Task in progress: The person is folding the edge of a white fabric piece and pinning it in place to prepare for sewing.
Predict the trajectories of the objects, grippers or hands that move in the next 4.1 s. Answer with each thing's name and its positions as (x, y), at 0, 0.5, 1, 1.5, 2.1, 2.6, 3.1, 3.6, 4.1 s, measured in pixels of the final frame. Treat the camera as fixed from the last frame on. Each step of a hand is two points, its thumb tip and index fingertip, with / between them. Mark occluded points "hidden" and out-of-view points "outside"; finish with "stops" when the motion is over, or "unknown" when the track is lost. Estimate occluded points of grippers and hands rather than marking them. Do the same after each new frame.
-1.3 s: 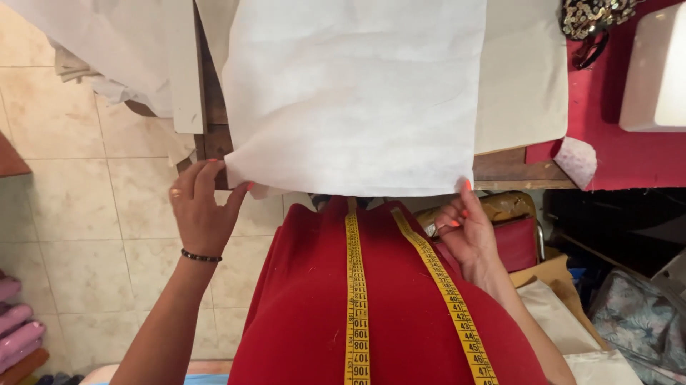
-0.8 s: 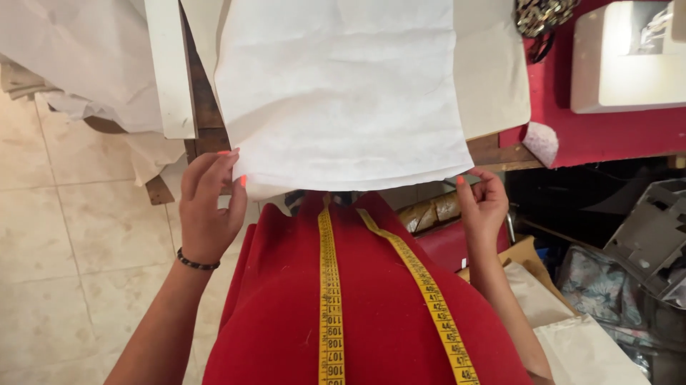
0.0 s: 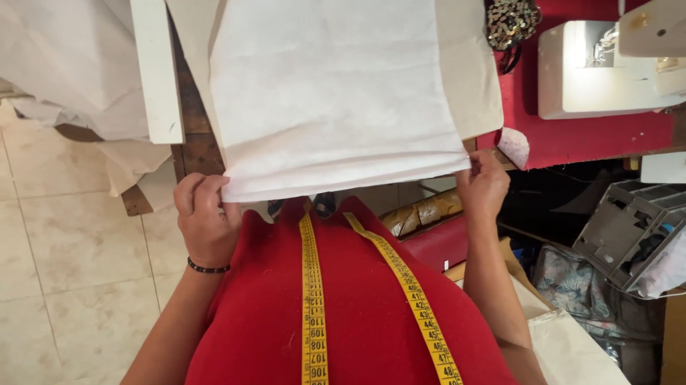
white fabric piece: (332, 80) (343, 76) outside outside (329, 66) (323, 82) (324, 84) (327, 79) (330, 62)
left hand: (218, 185)/(223, 179) (244, 228)/(236, 218) outside (189, 114)/(192, 112) (249, 177)/(233, 159) (385, 174)/(387, 164) (391, 169)/(392, 166) (364, 178)/(368, 173) (226, 161)/(217, 151)
right hand: (463, 161)/(464, 162) (470, 190)/(475, 185) outside (472, 103)/(472, 98) (443, 181)/(453, 172) (425, 167)/(426, 161) (425, 167)/(429, 162) (436, 170)/(434, 167) (506, 186)/(509, 175)

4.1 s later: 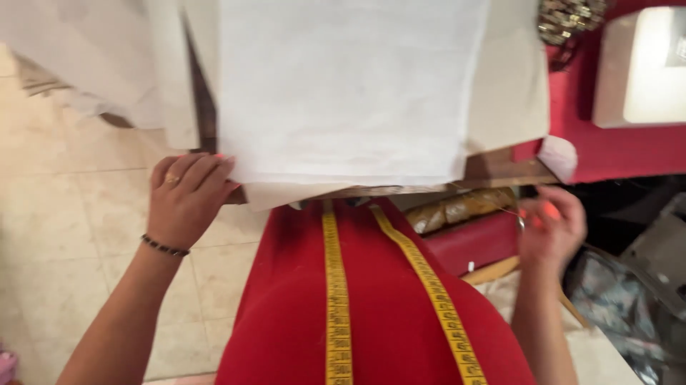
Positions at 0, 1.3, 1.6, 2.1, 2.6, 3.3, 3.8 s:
white fabric piece: (348, 70) (337, 68) (337, 74) (338, 73) (338, 71) (335, 75) (345, 10)
left hand: (237, 174)/(230, 163) (255, 186)/(249, 166) (401, 191)/(403, 181) (412, 164)/(415, 163) (425, 182)/(424, 177) (435, 184)/(429, 180) (428, 180)/(447, 173)
right hand: (541, 208)/(547, 194) (440, 185)/(442, 177) (435, 191)/(444, 176) (459, 171)/(457, 165) (452, 187)/(459, 168) (450, 183)/(453, 180) (551, 121)/(546, 93)

